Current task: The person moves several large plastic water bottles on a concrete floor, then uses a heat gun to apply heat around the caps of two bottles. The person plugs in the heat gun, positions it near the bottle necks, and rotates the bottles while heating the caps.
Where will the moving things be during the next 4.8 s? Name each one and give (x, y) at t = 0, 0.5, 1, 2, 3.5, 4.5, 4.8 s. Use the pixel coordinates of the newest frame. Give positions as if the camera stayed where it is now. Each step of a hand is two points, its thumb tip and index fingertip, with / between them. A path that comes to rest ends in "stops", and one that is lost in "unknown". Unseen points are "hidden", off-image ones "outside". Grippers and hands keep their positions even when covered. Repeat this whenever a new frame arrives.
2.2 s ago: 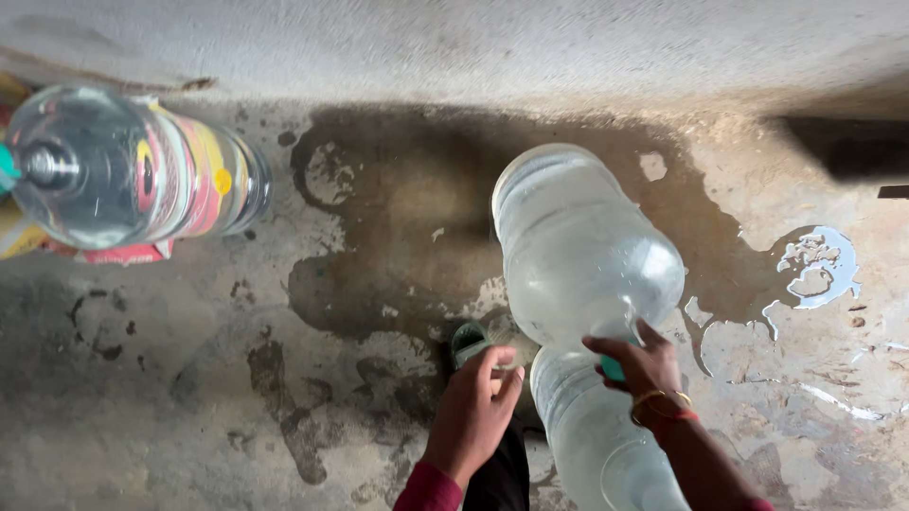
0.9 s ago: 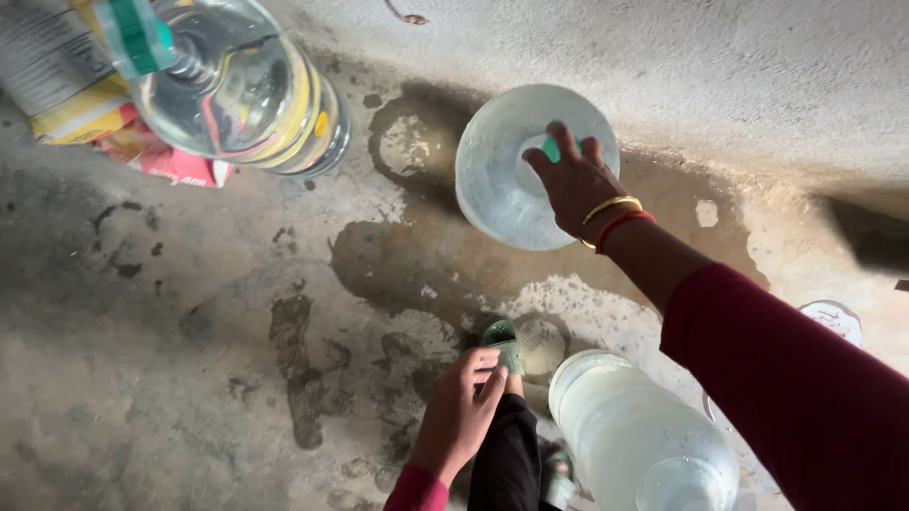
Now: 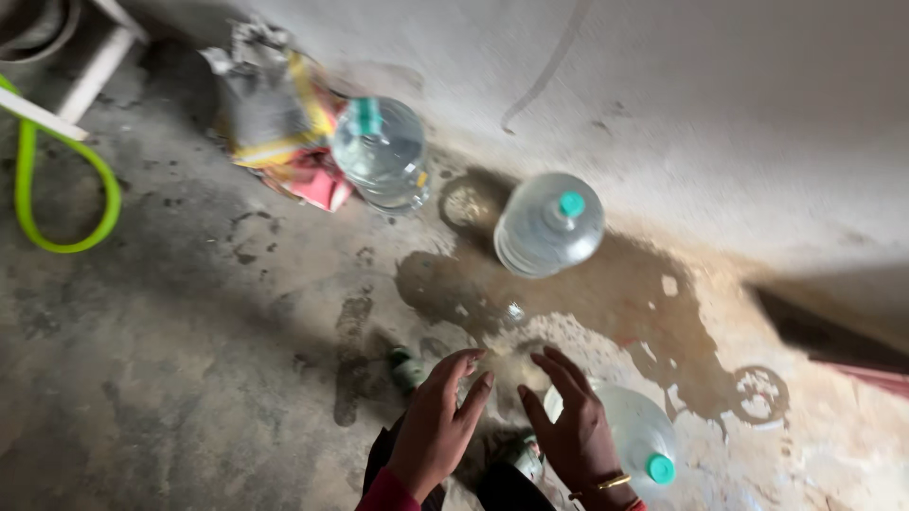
left hand: (488, 378)/(478, 353) (239, 264)/(262, 244) (25, 176)/(28, 152) outside outside outside outside
right hand: (521, 390)/(534, 352) (259, 281)/(241, 227) (67, 198)/(3, 141) outside outside outside outside

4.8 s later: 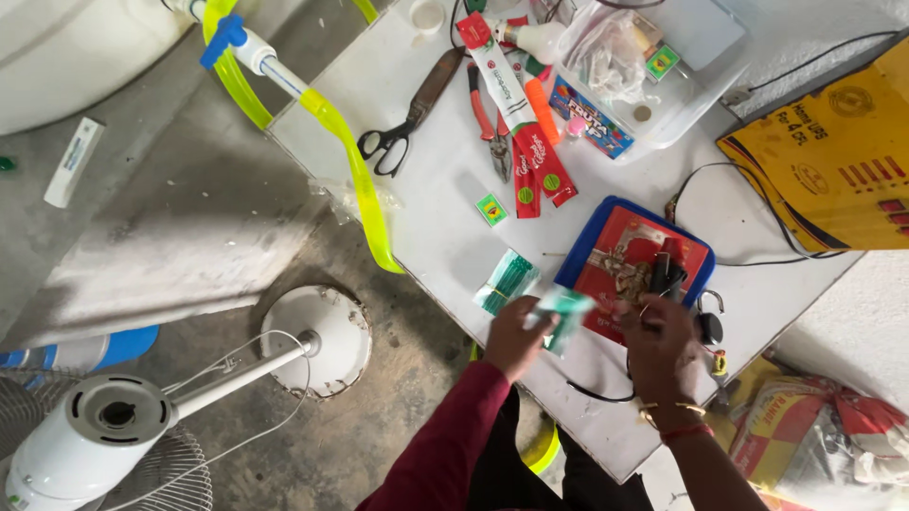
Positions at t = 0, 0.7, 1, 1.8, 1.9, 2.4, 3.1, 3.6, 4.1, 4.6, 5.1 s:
black heat gun with red nozzle: (658, 295) (812, 388) outside outside outside outside outside outside outside outside outside
green and white plastic seal sleeve: (560, 315) (619, 349) outside outside outside outside outside outside outside outside outside
left hand: (559, 315)/(553, 308) (594, 334)/(598, 334) outside outside outside outside outside outside outside outside outside
right hand: (623, 317)/(644, 308) (783, 388)/(810, 391) outside outside outside outside outside outside outside outside outside

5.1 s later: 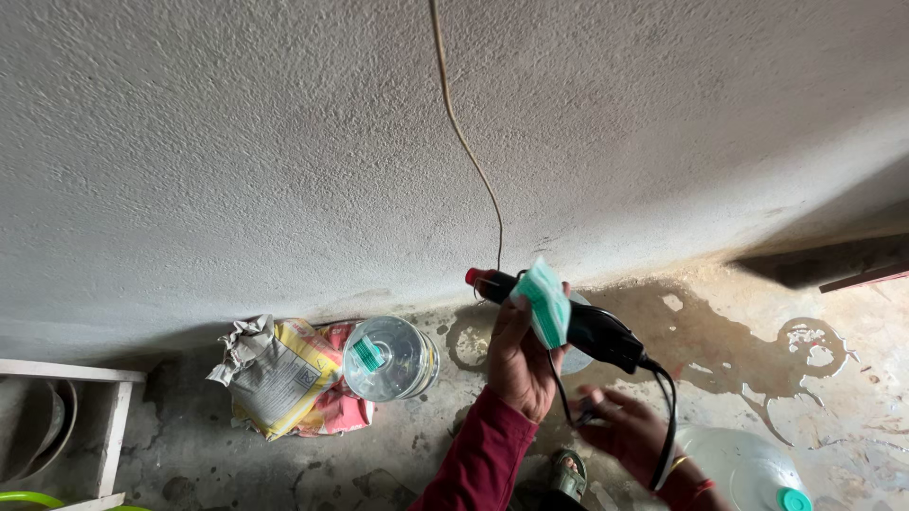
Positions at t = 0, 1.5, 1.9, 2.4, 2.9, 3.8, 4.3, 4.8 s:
black heat gun with red nozzle: (561, 318) (537, 376) (534, 395) (573, 436) (541, 334) (494, 297) (465, 303) (456, 313)
green and white plastic seal sleeve: (544, 302) (553, 350) (542, 374) (620, 466) (511, 308) (519, 254) (469, 248) (467, 265)
left hand: (520, 306)/(533, 284) (538, 343)/(554, 329) (533, 365)/(563, 339) (606, 459)/(604, 444) (506, 311)/(517, 289) (497, 263)/(494, 250) (446, 256)/(464, 249) (444, 276)/(461, 266)
right hand: (602, 396)/(583, 393) (731, 403)/(706, 400) (754, 442)/(761, 448) (788, 417)/(795, 427) (688, 448)/(701, 453) (787, 45)/(819, 23) outside outside

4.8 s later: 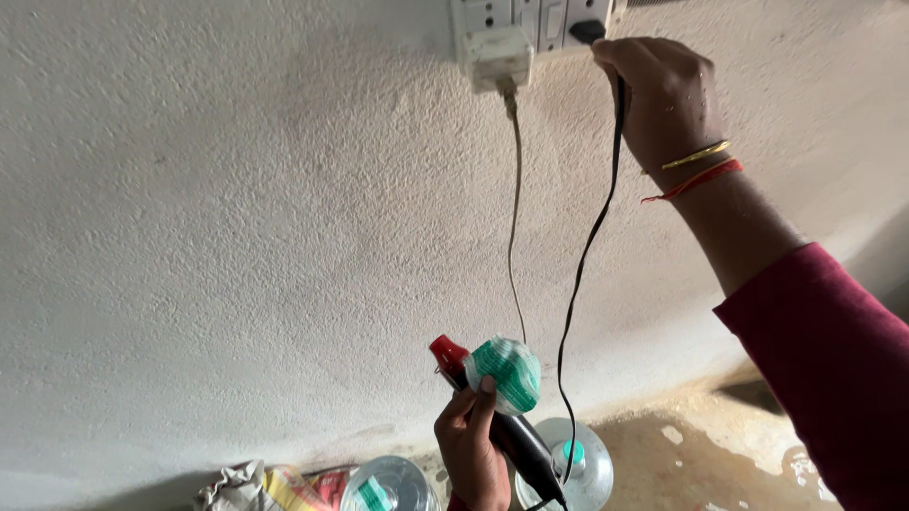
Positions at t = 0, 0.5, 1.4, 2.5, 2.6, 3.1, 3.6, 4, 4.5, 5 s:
black heat gun with red nozzle: (497, 419) (529, 459) (486, 457) (534, 465) (535, 503) outside outside (528, 481) (535, 478) (548, 464)
green and white plastic seal sleeve: (504, 375) (560, 422) hidden (630, 504) (649, 510) outside outside (588, 495) (572, 491) (582, 486)
left hand: (486, 384)/(498, 377) (542, 435)/(542, 413) (471, 415)/(468, 410) (573, 466)/(552, 445) outside/(557, 481) outside outside (552, 477)/(544, 483) (554, 480)/(540, 467) (564, 467)/(548, 451)
right hand: (607, 50)/(602, 49) (585, 409)/(580, 397) outside/(551, 487) outside/(631, 486) outside/(648, 506) outside outside (587, 486)/(580, 485) (572, 485)/(575, 482) (579, 483)/(584, 476)

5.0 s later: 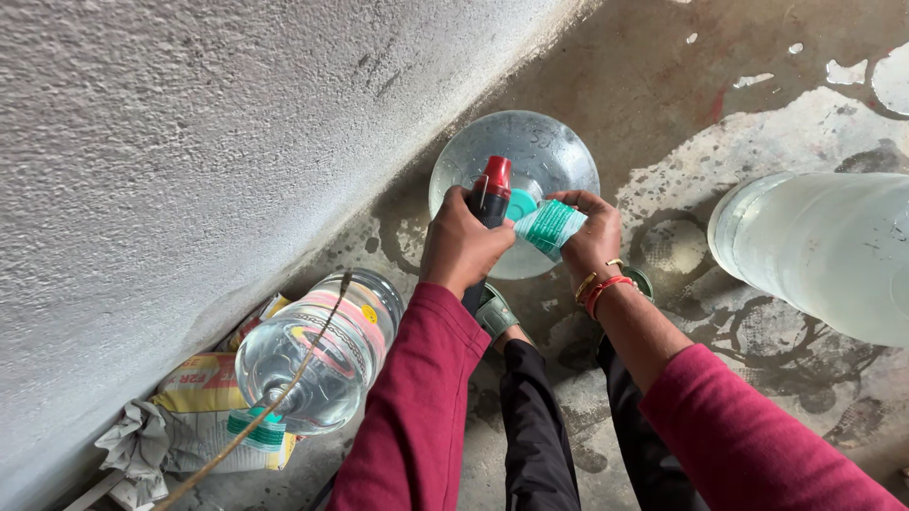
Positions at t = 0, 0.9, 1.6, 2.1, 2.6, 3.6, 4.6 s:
black heat gun with red nozzle: (481, 227) (453, 249) (449, 260) (442, 259) (440, 265) (447, 269) (490, 289)
green and white plastic seal sleeve: (548, 227) (546, 228) (524, 208) (516, 213) (519, 209) (516, 211) (515, 215)
left hand: (508, 224)/(475, 199) (484, 245)/(438, 226) (475, 257)/(435, 240) (463, 252)/(429, 230) (461, 265)/(423, 242) (469, 266)/(435, 244) (527, 260)/(489, 250)
right hand: (543, 217)/(548, 200) (562, 234)/(544, 192) (517, 211)/(556, 176) (531, 238)/(564, 166) (502, 229)/(532, 179) (499, 228)/(529, 182) (557, 313)/(570, 283)

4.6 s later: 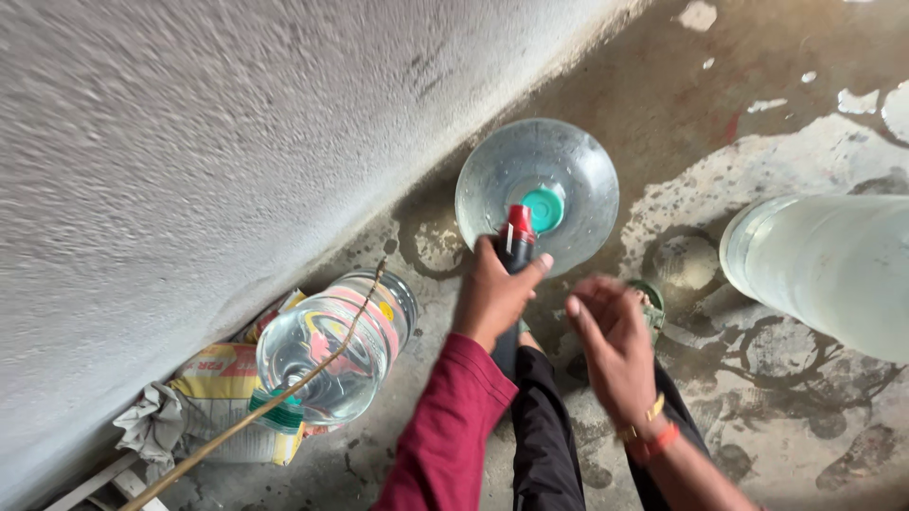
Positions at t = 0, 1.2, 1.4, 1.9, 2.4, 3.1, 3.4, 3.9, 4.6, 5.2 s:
black heat gun with red nozzle: (511, 284) outside outside outside (825, 203) outside (738, 349) (665, 337) (629, 305) (621, 296)
left hand: (549, 257)/(511, 248) outside/(901, 492) outside unknown
right hand: (576, 308)/(588, 282) outside/(887, 263) outside outside/(859, 219) (907, 215)/(760, 248) outside/(897, 364) (806, 395)/(729, 341) (713, 370)/(664, 321) (676, 324)/(638, 277) (667, 311)/(628, 270)

